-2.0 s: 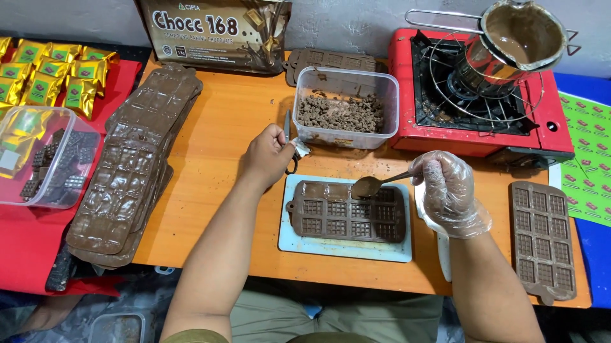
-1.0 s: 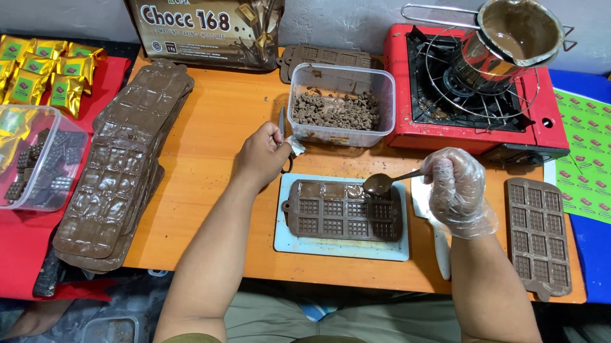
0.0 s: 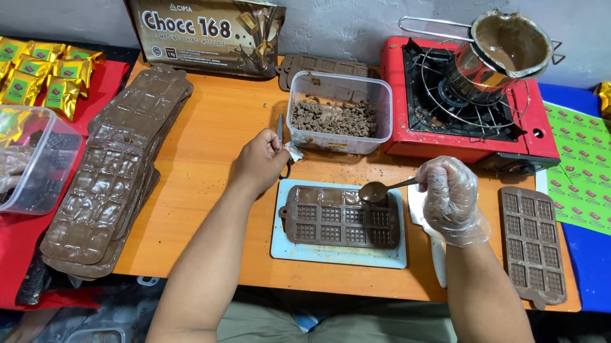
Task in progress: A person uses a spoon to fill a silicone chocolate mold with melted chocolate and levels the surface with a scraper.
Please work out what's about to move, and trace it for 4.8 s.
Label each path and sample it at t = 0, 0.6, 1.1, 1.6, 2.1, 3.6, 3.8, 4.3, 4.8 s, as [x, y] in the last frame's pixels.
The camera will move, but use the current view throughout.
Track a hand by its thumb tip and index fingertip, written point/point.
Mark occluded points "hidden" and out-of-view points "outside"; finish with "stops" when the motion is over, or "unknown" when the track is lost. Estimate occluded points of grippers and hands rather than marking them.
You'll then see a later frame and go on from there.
metal spoon: [389, 188] [385, 193] [374, 193] [374, 190] [376, 195] [380, 186] [381, 183] [382, 183] [367, 188]
right hand: [438, 158]/[424, 182] [435, 163]/[419, 188] [422, 177]/[406, 184] [419, 182]/[406, 183] [414, 184]/[406, 187] [415, 179]/[405, 183] [420, 178]/[408, 182] [435, 168]/[417, 176] [408, 177]/[399, 183]

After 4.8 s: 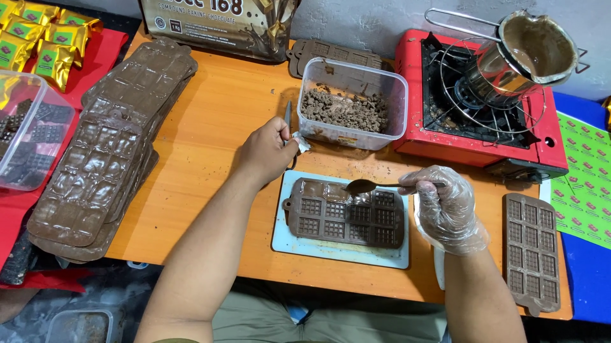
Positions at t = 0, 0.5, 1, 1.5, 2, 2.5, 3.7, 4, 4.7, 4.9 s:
metal spoon: [378, 186] [377, 191] [359, 195] [366, 200] [357, 199] [375, 198] [402, 196] [402, 195] [406, 188] [405, 188]
right hand: [423, 178]/[411, 183] [424, 183]/[410, 188] [399, 200]/[394, 202] [402, 198]/[401, 202] [397, 201]/[396, 203] [419, 193]/[414, 198] [437, 183]/[430, 196] [441, 181]/[434, 197] [445, 174]/[436, 190] [443, 173]/[435, 189]

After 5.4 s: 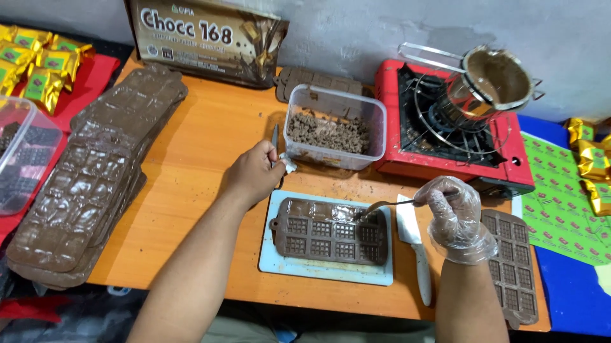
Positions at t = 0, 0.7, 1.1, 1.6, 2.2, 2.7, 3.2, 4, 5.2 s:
metal spoon: [389, 204] [533, 117] [521, 76] [493, 83] [512, 81] [517, 83] [508, 88] [534, 96] [396, 207]
right hand: [428, 187]/[420, 201] [610, 149]/[595, 140] [558, 71]/[543, 74] [526, 71]/[507, 72] [559, 91]/[552, 83] [561, 108]/[560, 105] [546, 118]/[546, 115] [576, 136]/[571, 135] [441, 194]/[423, 212]

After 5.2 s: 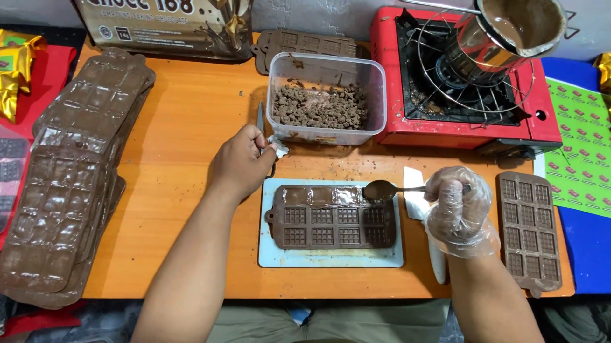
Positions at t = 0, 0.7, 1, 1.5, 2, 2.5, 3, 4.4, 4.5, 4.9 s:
metal spoon: [397, 190] [397, 190] [397, 187] [399, 188] [400, 190] [406, 190] [397, 194] [404, 187] [406, 187] [413, 189]
right hand: [448, 172]/[428, 193] [448, 180]/[426, 196] [450, 181]/[427, 195] [453, 184]/[429, 197] [455, 176]/[432, 198] [458, 170]/[438, 199] [453, 171]/[432, 198] [461, 167]/[441, 191] [460, 165]/[439, 190] [466, 168]/[445, 191]

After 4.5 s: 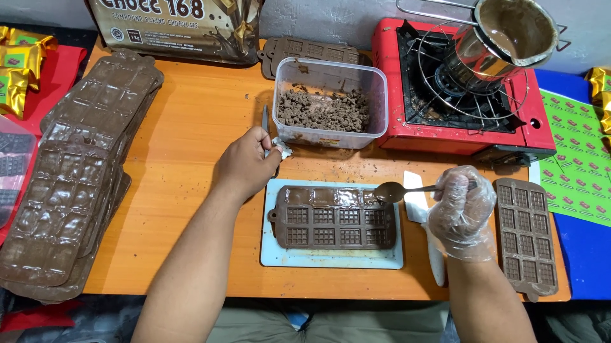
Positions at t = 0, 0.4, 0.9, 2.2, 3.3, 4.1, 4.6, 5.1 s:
right hand: [459, 169]/[439, 194] [466, 172]/[445, 195] [464, 173]/[443, 190] [466, 178]/[446, 194] [465, 181]/[445, 194] [468, 184]/[446, 195] [466, 182]/[446, 197] [465, 179]/[447, 197]

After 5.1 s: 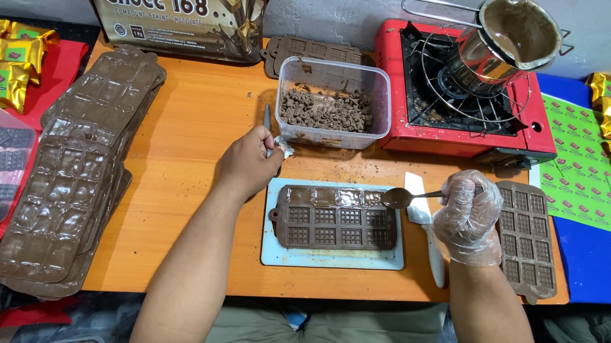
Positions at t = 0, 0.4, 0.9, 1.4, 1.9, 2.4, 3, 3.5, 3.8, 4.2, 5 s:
metal spoon: [414, 196] [416, 193] [427, 184] [569, 108] [545, 30] [538, 38] [541, 30] [557, 32] [579, 34] [482, 155] [397, 209]
left hand: [279, 149]/[268, 154] [280, 149]/[268, 154] [275, 153]/[267, 153] [270, 157]/[263, 159] [270, 159]/[262, 159] [270, 162]/[262, 163] [270, 158]/[262, 158] [268, 159]/[260, 160] [271, 147]/[260, 156] [275, 147]/[263, 153] [274, 153]/[269, 152]
right hand: [467, 181]/[448, 198] [475, 188]/[453, 199] [497, 166]/[472, 191] outside [589, 17]/[571, 20] [577, 15]/[556, 19] [590, 25]/[575, 19] outside/[600, 33] outside [568, 182]/[545, 172] [447, 242]/[435, 233]

